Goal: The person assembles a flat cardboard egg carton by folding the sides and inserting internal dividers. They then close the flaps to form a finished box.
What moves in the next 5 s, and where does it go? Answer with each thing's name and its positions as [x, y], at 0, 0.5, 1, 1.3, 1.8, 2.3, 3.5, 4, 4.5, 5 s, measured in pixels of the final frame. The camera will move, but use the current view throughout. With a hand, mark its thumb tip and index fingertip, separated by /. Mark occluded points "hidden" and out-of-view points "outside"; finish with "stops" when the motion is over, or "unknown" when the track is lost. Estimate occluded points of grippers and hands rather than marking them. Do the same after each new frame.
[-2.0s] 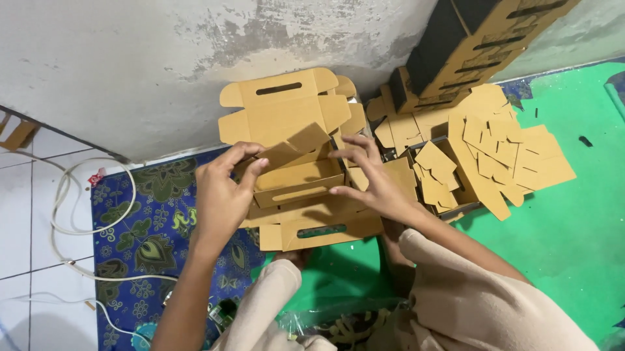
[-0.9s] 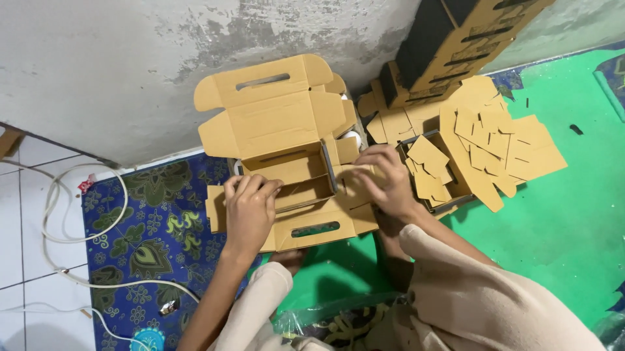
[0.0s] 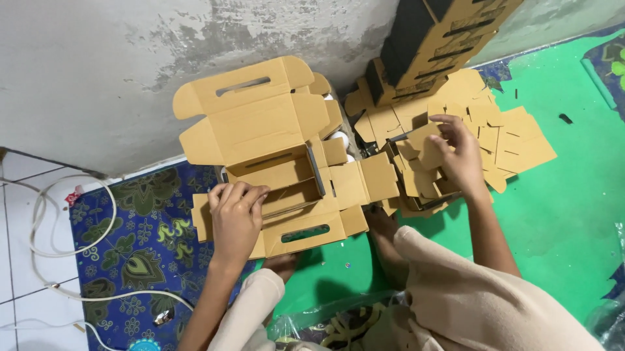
long slotted cardboard divider: [277, 183] [277, 184] [276, 183] [276, 182] [275, 182] [273, 181] [264, 180] stops
short slotted cardboard divider: hidden hidden [407, 161] [410, 162] [386, 161] [294, 193] [298, 206] [239, 182] [250, 180] [255, 180]
short slotted cardboard divider: hidden hidden [424, 183] [426, 184] [423, 178] [333, 206] [334, 218] stops
left hand: [263, 195]/[268, 192] [263, 195]/[267, 192] [262, 194]/[267, 193] [263, 194]/[267, 192] [261, 194]/[265, 192] [262, 195]/[267, 193] [306, 207]/[308, 184] [224, 197]/[225, 188] [255, 197]/[254, 190] [261, 195]/[260, 178]
right hand: [431, 137]/[432, 115] [412, 178]/[410, 164] [412, 185]/[414, 162] [413, 185]/[417, 171] [406, 154]/[404, 150] [304, 183]/[306, 186] [304, 194]/[305, 194] stops

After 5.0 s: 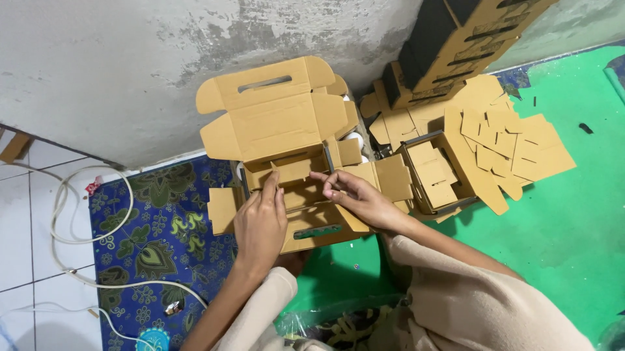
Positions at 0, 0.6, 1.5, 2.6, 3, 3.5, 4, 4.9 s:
short slotted cardboard divider: [274, 175] [275, 178] [275, 188] stops
short slotted cardboard divider: [352, 217] [352, 220] [337, 210] [266, 172] [281, 175] [302, 171] [300, 172] [307, 184]
left hand: [278, 191]/[277, 174] [283, 194]/[278, 181] [360, 244]/[338, 197] [252, 192]/[253, 168] [276, 194]/[279, 175] [301, 193]/[302, 171] [312, 197]/[303, 173] [212, 163]/[184, 146]
right hand: [325, 192]/[324, 196] [325, 192]/[324, 196] [334, 169]/[318, 178] [327, 180]/[317, 163] [327, 203]/[315, 180] [327, 205]/[313, 180] stops

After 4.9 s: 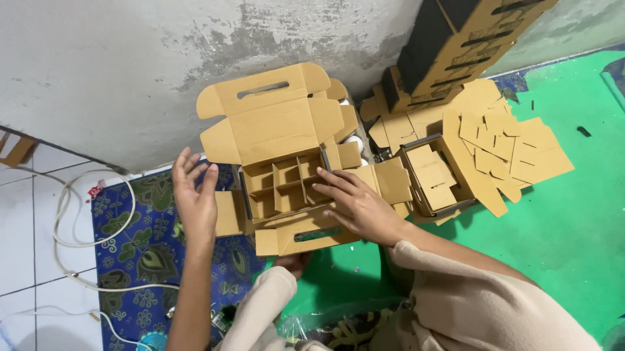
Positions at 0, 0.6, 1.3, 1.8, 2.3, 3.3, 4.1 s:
brown cardboard egg carton with handle flaps: [287, 183] [291, 185] [293, 186] [295, 192] stops
left hand: [214, 167]/[186, 151] [228, 178]/[228, 173] [248, 201]/[235, 186] [247, 202]/[258, 207] [246, 198]/[255, 221] [242, 199]/[253, 202] [272, 208]/[272, 206]
right hand: [324, 211]/[314, 188] [325, 204]/[330, 164] [337, 180]/[354, 135] [335, 189]/[339, 166] [339, 184]/[337, 165] [339, 178]/[344, 164] [335, 179]/[338, 161]

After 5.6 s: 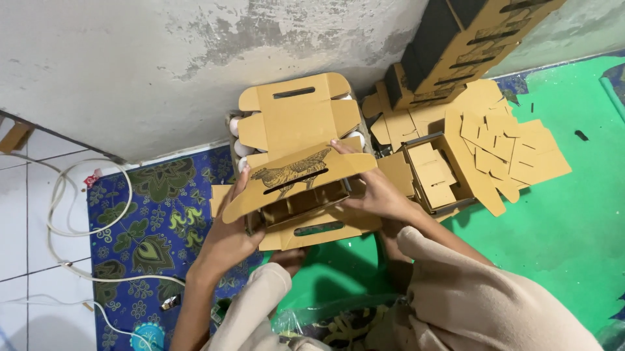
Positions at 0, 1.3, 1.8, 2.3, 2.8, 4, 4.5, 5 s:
brown cardboard egg carton with handle flaps: [298, 189] [312, 190] [314, 192] [309, 192] [309, 190] [304, 192] [307, 184] [305, 184]
left hand: [263, 227]/[245, 167] [302, 243]/[252, 168] [298, 233]/[261, 182] [294, 218]/[263, 170] [294, 215]/[263, 175] [250, 187]/[251, 172] [251, 181]/[259, 168] [249, 178]/[261, 162]
right hand: [339, 206]/[333, 145] [363, 179]/[360, 147] [353, 217]/[363, 159] [337, 207]/[339, 162] [335, 194]/[336, 162] [327, 208]/[331, 169] [331, 195]/[338, 156] [327, 195]/[336, 159]

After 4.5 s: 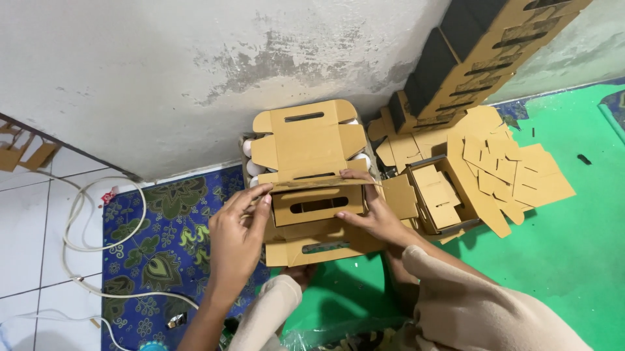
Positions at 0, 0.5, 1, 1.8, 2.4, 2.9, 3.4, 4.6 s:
right hand: [338, 213]/[345, 176] [334, 213]/[342, 179] [335, 207]/[345, 161] [330, 211]/[336, 170] [352, 198]/[361, 173] [350, 201]/[357, 175] [356, 199]/[355, 170] [354, 200]/[355, 169]

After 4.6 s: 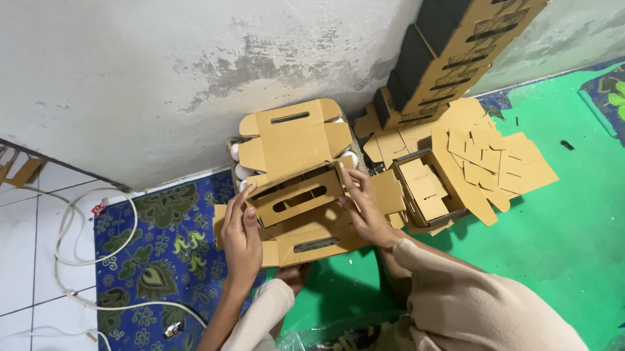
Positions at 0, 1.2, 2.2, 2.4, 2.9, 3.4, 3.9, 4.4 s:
left hand: [245, 207]/[254, 186] [245, 205]/[250, 180] [281, 200]/[249, 168] [283, 200]/[249, 167] [282, 201]/[250, 169] [257, 202]/[255, 177] [261, 206]/[257, 178] [292, 228]/[251, 172]
right hand: [342, 198]/[341, 167] [341, 183]/[341, 166] [343, 189]/[347, 165] [343, 189]/[344, 168] [345, 184]/[346, 152] [342, 186]/[340, 158] [341, 186]/[339, 156] [336, 208]/[339, 154]

